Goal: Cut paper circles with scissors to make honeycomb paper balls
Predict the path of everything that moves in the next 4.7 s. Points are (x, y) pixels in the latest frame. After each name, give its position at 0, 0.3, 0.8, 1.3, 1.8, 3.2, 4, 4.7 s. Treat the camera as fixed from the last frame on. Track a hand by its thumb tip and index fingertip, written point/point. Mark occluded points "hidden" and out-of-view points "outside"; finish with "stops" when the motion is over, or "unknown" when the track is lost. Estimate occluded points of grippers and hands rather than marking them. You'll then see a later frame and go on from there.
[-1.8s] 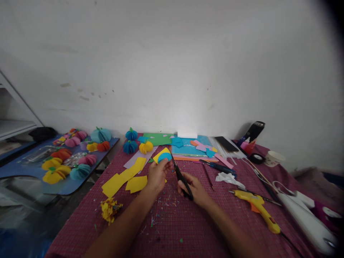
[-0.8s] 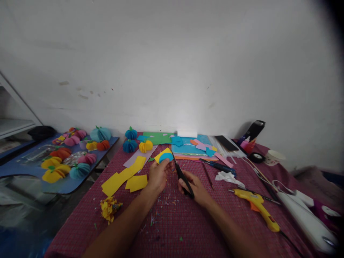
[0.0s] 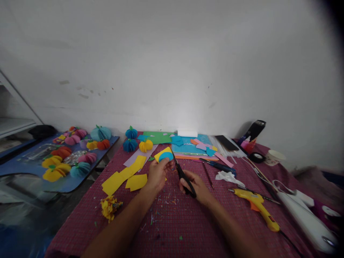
right hand: (181, 180)/(179, 180) (181, 179)/(179, 180) (181, 179)/(179, 182) (180, 179)/(179, 182) (181, 179)/(180, 182) (183, 179)/(181, 181) (184, 179)/(182, 182) (188, 178)/(187, 182)

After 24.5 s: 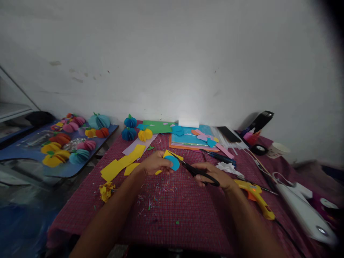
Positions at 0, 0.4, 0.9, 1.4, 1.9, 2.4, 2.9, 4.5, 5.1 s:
black-handled scissors: (194, 171) (194, 171) (194, 171) (194, 171) (194, 171) (194, 171) (193, 172) (190, 165) (183, 160)
folded yellow paper with blue circle template: (173, 161) (173, 161) (173, 161) (173, 162) (173, 162) (173, 162) (173, 163) (167, 151) (180, 170)
left hand: (174, 166)/(175, 164) (174, 166)/(175, 165) (175, 167)/(175, 165) (174, 167)/(175, 166) (174, 168)/(175, 167) (174, 168)/(175, 167) (174, 169)/(174, 167) (170, 156)/(169, 154) (179, 178)/(178, 178)
right hand: (195, 178)/(189, 174) (195, 178)/(189, 175) (195, 178)/(188, 173) (194, 179)/(187, 173) (194, 179)/(187, 175) (194, 179)/(188, 176) (193, 179)/(187, 175) (194, 173)/(193, 169) (185, 174)/(185, 173)

